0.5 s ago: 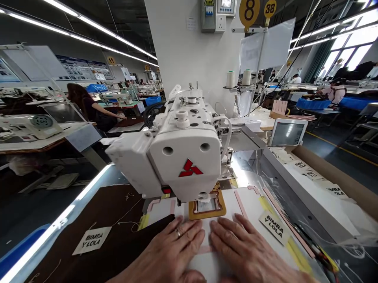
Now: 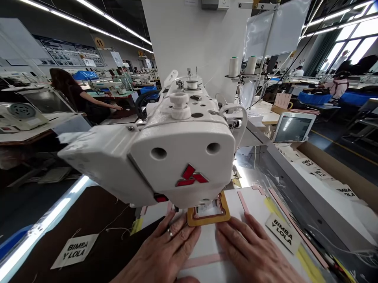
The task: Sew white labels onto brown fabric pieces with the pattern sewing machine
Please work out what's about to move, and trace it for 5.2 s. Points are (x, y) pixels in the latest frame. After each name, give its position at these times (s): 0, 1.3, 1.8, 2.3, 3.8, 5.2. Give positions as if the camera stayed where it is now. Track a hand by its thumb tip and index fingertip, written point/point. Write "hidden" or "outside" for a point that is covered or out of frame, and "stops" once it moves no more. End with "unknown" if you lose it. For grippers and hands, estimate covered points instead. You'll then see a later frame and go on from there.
left hand: outside/(206, 230) (205, 282)/(212, 223) (203, 278)/(210, 225) (204, 277)/(212, 228) outside/(209, 231) outside/(211, 230)

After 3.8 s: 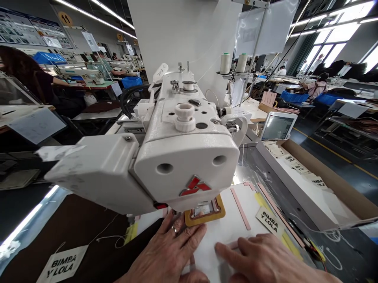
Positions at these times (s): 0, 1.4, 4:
left hand: (207, 281)/(206, 229) outside/(208, 227) (202, 266)/(211, 242)
right hand: (230, 277)/(222, 254) (211, 239)/(208, 223) (226, 227)/(227, 232)

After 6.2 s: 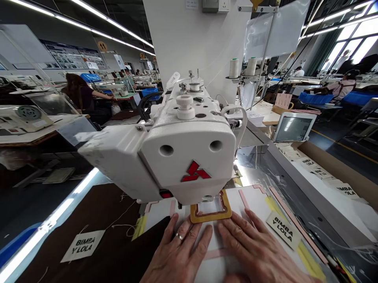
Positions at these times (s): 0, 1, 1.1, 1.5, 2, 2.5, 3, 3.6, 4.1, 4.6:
brown fabric piece: (142, 252) (142, 252) (142, 252) (145, 274) (162, 270) outside outside (186, 270) (204, 241) outside
left hand: outside/(212, 230) outside/(212, 229) outside/(212, 229) (126, 263)/(141, 243) outside outside/(232, 278) outside outside/(176, 272) outside/(155, 261) unknown
right hand: outside/(217, 224) outside/(205, 217) (226, 279)/(211, 217) outside/(233, 262) outside outside unknown

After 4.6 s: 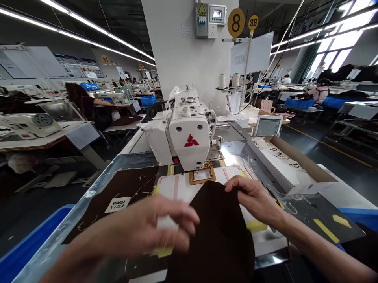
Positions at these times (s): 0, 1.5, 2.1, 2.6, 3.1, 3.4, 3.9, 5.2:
brown fabric piece: (216, 234) (205, 225) (202, 203) (201, 200) (203, 202) (201, 202) (201, 191) (202, 187)
left hand: (197, 223)/(202, 215) (187, 195)/(176, 199) (186, 181)/(176, 186) (182, 178)/(171, 184) unknown
right hand: (232, 194)/(227, 194) (223, 186)/(230, 190) (221, 177)/(227, 181) (219, 174)/(224, 175) (217, 164)/(220, 171) (224, 202)/(216, 191) (220, 186)/(214, 177) (226, 203)/(223, 193)

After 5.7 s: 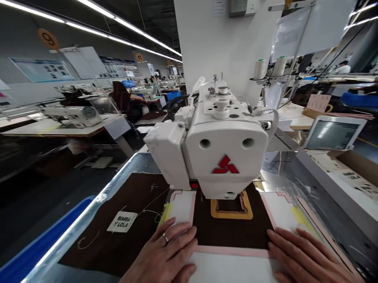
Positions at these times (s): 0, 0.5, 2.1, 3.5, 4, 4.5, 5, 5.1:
white BIMBA Y LOLA label: hidden hidden (281, 255) (231, 204) stops
left hand: (185, 259)/(198, 242) (187, 257)/(199, 244) (250, 270)/(245, 241) (160, 219)/(169, 219) (207, 222)/(218, 212) (213, 227)/(222, 215) (219, 228)/(224, 211) (221, 228)/(224, 211)
right hand: (277, 273)/(264, 248) (276, 266)/(262, 244) (296, 260)/(307, 272) (239, 200)/(244, 204) (237, 200)/(241, 206) (236, 202)/(241, 208) (236, 197)/(236, 202) (236, 197)/(235, 201)

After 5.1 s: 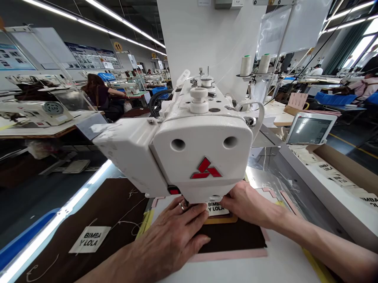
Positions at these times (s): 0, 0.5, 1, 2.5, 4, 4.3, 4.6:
left hand: (207, 235)/(210, 216) (208, 231)/(211, 216) (206, 233)/(211, 217) (197, 225)/(207, 215) (197, 228)/(209, 218) stops
right hand: (223, 199)/(222, 203) (231, 201)/(228, 209) unknown

